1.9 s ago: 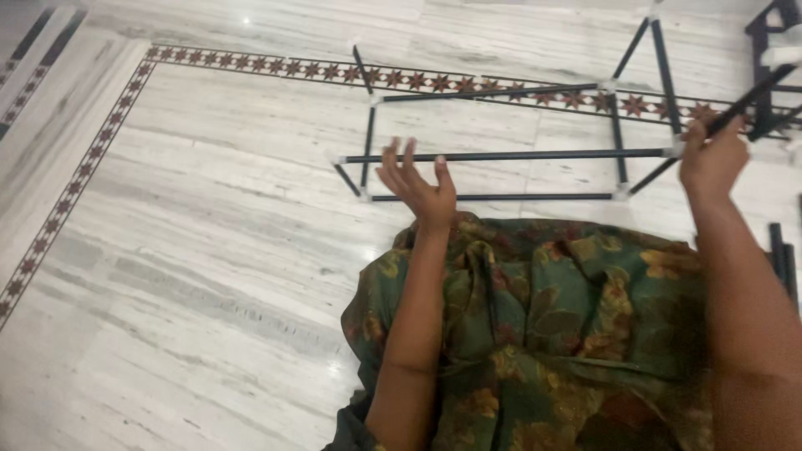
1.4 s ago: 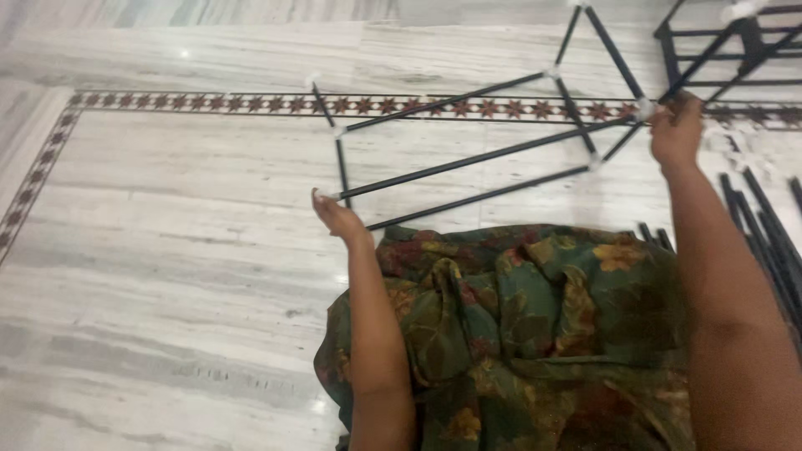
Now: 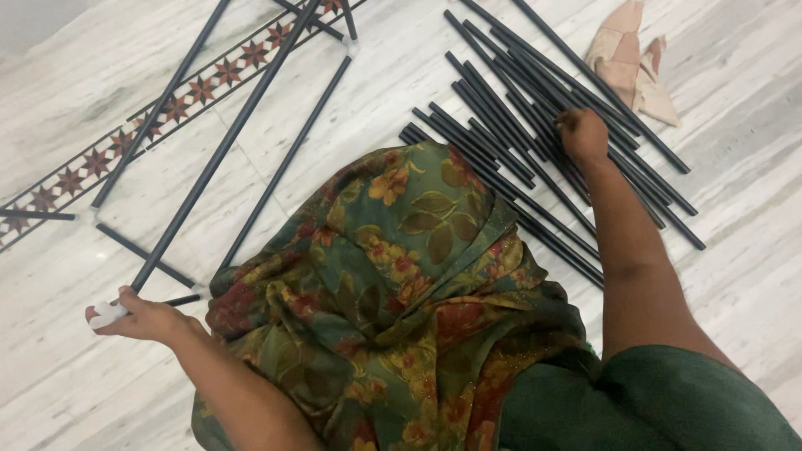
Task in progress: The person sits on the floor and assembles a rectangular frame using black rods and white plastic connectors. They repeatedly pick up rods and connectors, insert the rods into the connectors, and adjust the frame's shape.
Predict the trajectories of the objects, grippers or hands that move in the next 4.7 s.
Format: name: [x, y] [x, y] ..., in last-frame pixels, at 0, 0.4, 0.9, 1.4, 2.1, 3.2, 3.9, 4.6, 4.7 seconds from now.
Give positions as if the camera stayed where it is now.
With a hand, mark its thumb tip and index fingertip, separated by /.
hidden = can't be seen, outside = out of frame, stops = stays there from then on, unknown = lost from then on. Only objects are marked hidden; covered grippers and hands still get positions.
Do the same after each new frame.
black rod frame with white connectors: [219, 144] [234, 148] [265, 154] [264, 152] [274, 148] [251, 160] [316, 150] [272, 134] [275, 136]
short black rod: hidden hidden hidden [564, 129] [531, 98] [69, 277] [115, 266] [75, 300] [75, 294]
left hand: [126, 294]/[91, 305] [127, 297]/[106, 300] [127, 299]/[100, 298] [128, 299]/[97, 300] [146, 282]/[115, 283] [152, 258]/[164, 242] [184, 255]/[189, 240] [107, 307]/[128, 274] [114, 293]/[127, 273]
right hand: [558, 125]/[560, 119] [555, 123]/[562, 113] [577, 119]/[573, 111] [569, 142]/[564, 111] [531, 95]/[532, 82] [66, 284]/[61, 254] [123, 273]/[100, 231] [582, 75]/[583, 71] [544, 81]/[548, 72]

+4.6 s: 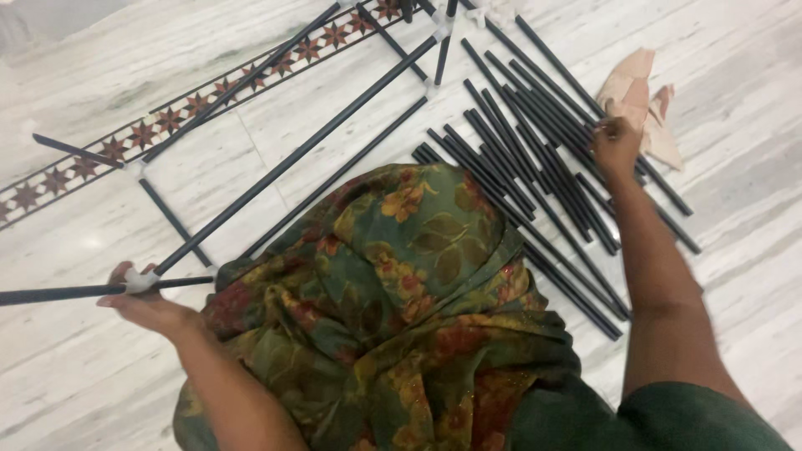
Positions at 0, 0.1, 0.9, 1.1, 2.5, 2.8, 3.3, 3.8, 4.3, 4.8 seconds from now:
black rod frame with white connectors: [288, 144] [291, 147] [315, 146] [310, 147] [148, 289] [166, 262] [197, 233] [206, 222] [232, 215] [275, 180]
short black rod: [60, 294] [62, 288] [55, 322] [79, 307] [8, 341] [48, 312] [78, 288] [85, 283] [92, 291] [95, 302]
white plastic connector: hidden hidden hidden [505, 80] outside outside outside outside outside [32, 284]
left hand: [94, 306]/[120, 271] [103, 292]/[119, 270] [109, 322]/[139, 284] [107, 325]/[132, 281] [76, 347]/[31, 352] [59, 321]/[32, 304] [76, 300]/[73, 277] [85, 296]/[80, 273] [91, 303]/[92, 277] [88, 320]/[104, 286]
right hand: [597, 125]/[599, 121] [560, 126]/[565, 118] [496, 63]/[493, 48] [496, 77]/[509, 63] outside outside outside outside [24, 326]/outside [468, 144]/[468, 133]

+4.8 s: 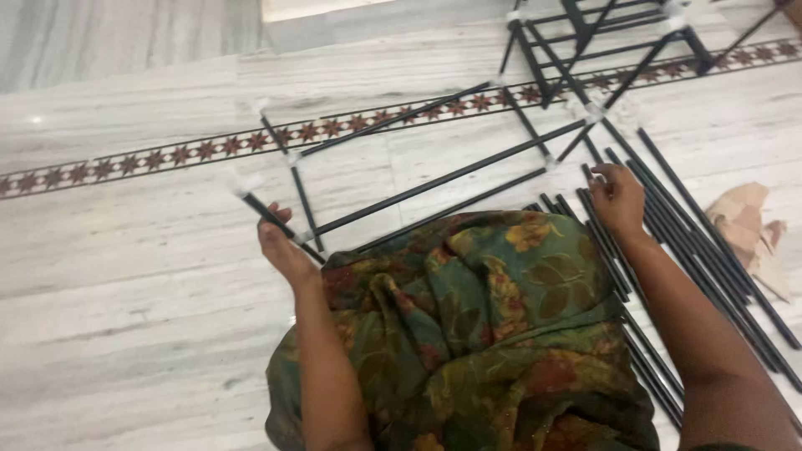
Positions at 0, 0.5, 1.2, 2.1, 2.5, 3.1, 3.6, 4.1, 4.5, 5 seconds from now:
black rod frame with white connectors: [432, 163] [418, 147] [418, 152] [401, 154] [397, 155] [399, 164] [398, 168] [416, 177] [430, 157] [433, 156]
short black rod: [269, 215] [208, 217] [216, 204] [233, 203] [225, 204] [214, 218] [214, 223] [207, 231] [223, 215] [226, 208]
white plastic connector: [238, 185] [210, 182] [168, 178] [202, 164] [190, 170] [169, 184] [166, 189] [157, 201] [181, 187] [177, 178]
long black rod: hidden [694, 242] [739, 207] [407, 130] [393, 127] [377, 120] [385, 128] [408, 119] [402, 117] [395, 118]
left hand: [266, 226]/[274, 207] [247, 228]/[253, 219] [245, 221]/[239, 212] [205, 177]/[190, 155] [196, 175]/[183, 155] [177, 189]/[163, 169] [177, 191]/[161, 173] [160, 214]/[134, 200] [464, 132]/[433, 100] [544, 83]/[523, 77]
right hand: [592, 180]/[595, 170] [664, 223]/[672, 218] [724, 193]/[731, 176] [381, 145]/[365, 131] [368, 148]/[365, 125] [334, 148]/[337, 127] [339, 149]/[353, 151] [447, 120]/[443, 90] [685, 3]/outside [663, 8]/[620, 19]

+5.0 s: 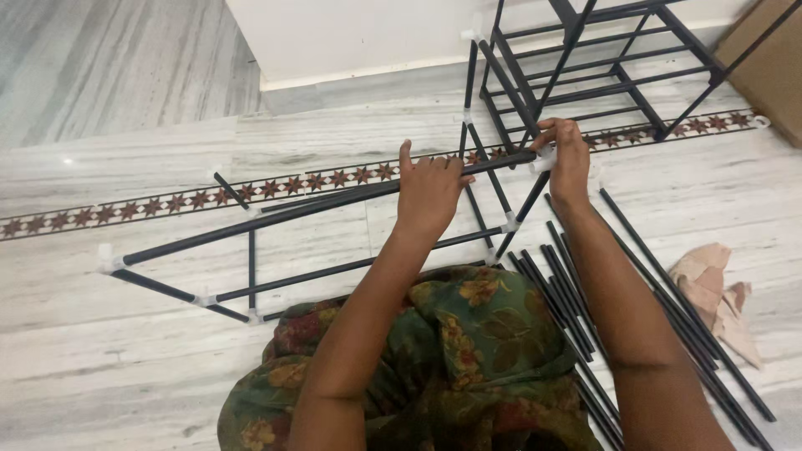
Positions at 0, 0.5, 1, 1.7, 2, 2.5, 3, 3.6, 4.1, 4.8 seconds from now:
black rod frame with white connectors: [370, 238] [370, 243] [369, 245] [362, 243] [364, 242] [356, 244] [357, 250] [378, 234] [347, 242] [345, 244]
short black rod: [155, 286] [143, 308] [145, 304] [136, 300] [139, 301] [132, 301] [143, 312] [167, 278] [133, 301] [131, 291]
white plastic connector: [110, 259] [92, 288] [94, 282] [84, 277] [87, 279] [82, 278] [96, 288] [122, 247] [72, 277] [73, 263]
long black rod: [336, 203] [330, 219] [334, 225] [325, 219] [328, 221] [321, 222] [331, 221] [393, 195] [330, 222] [323, 216]
left hand: [471, 178]/[454, 171] [468, 187]/[453, 178] [473, 203]/[457, 196] [461, 193]/[447, 189] [465, 195]/[453, 190] [467, 195]/[453, 189] [468, 205]/[456, 174] outside/[112, 190] outside/[112, 249] outside/[97, 240]
right hand: [568, 122]/[540, 126] [571, 128]/[545, 127] [569, 128]/[545, 127] [570, 131]/[547, 129] [570, 130]/[547, 128] [560, 132]/[540, 133] [559, 130]/[525, 130] [577, 112]/[524, 108] [589, 90]/[506, 109] [577, 96]/[507, 119]

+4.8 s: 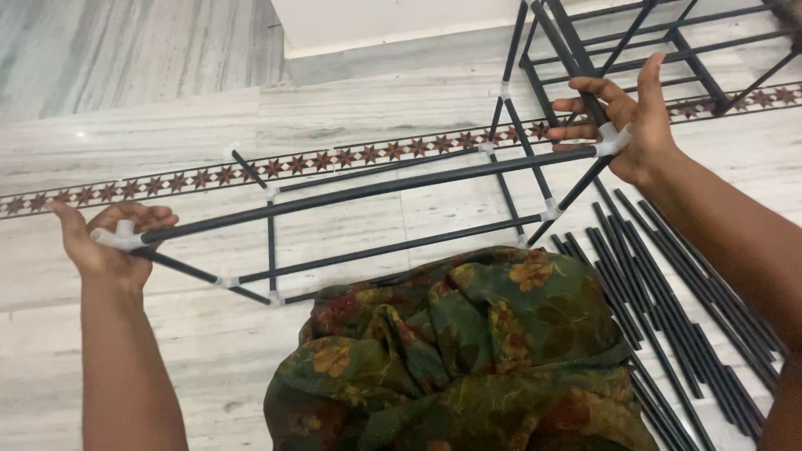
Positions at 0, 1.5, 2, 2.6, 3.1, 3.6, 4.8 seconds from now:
black rod frame with white connectors: [388, 219] [399, 183] [410, 175] [412, 174] [407, 176] [410, 173] [400, 174]
short black rod: [175, 264] [196, 209] [233, 207] [229, 208] [226, 208] [222, 202] [197, 191]
white plastic connector: [119, 237] [152, 177] hidden hidden hidden hidden [159, 154]
long black rod: [370, 190] [384, 127] [370, 114] [377, 104] [346, 116] [344, 116] [378, 122]
short black rod: hidden hidden hidden hidden [664, 307] [679, 319] hidden
left hand: [41, 213]/[140, 213] [346, 237]/[301, 223] [368, 239]/[339, 204] [366, 233]/[335, 204] [367, 239]/[337, 208] stops
right hand: [670, 55]/[572, 84] [699, 232]/[704, 234] [660, 284]/[660, 279] [682, 314]/[683, 306] [647, 307]/[654, 287] [678, 294]/[685, 272] unknown

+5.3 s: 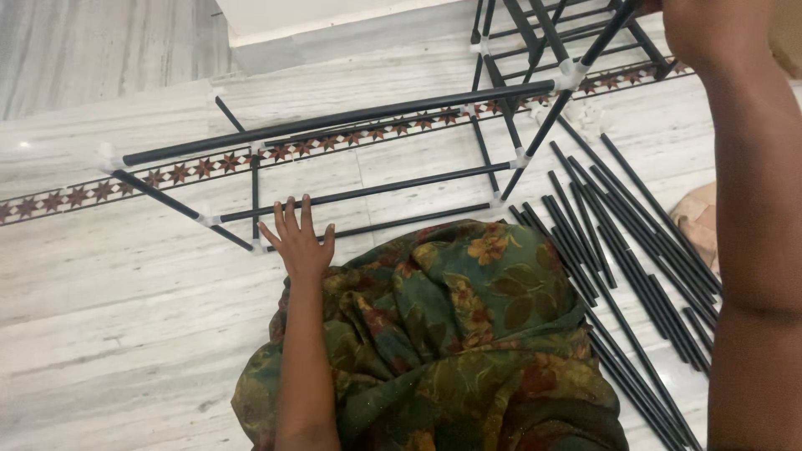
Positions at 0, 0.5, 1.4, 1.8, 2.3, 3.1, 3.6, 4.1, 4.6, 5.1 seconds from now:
black rod frame with white connectors: [370, 163] [369, 170] [356, 180] [344, 188] [351, 191] [338, 190] [341, 189] [335, 187] [341, 202] [328, 186]
short black rod: [157, 195] [157, 196] [140, 223] [131, 237] [114, 241] hidden hidden hidden [81, 251] [80, 240]
white plastic connector: [109, 159] [111, 160] hidden hidden [53, 214] hidden hidden hidden [9, 228] [14, 216]
long black rod: [341, 119] [343, 120] [326, 118] [288, 152] [304, 168] [316, 173] [316, 172] [307, 173] [278, 189] [301, 183]
short black rod: hidden [608, 36] [547, 73] [528, 84] [613, 22] [544, 119] [514, 123] [523, 122] [601, 55] [613, 57]
short black rod: hidden hidden [659, 291] [671, 235] outside hidden hidden hidden hidden outside
short black rod: hidden hidden hidden hidden hidden hidden [563, 222] [557, 214] [567, 100] outside
left hand: [328, 225]/[305, 198] [329, 229]/[306, 199] [307, 227]/[281, 211] [288, 229]/[268, 226] [275, 221]/[275, 232] [258, 227]/[258, 238] [252, 221]/[259, 228] [252, 223]/[259, 228] [314, 225]/[306, 217] [341, 217]/[324, 223]

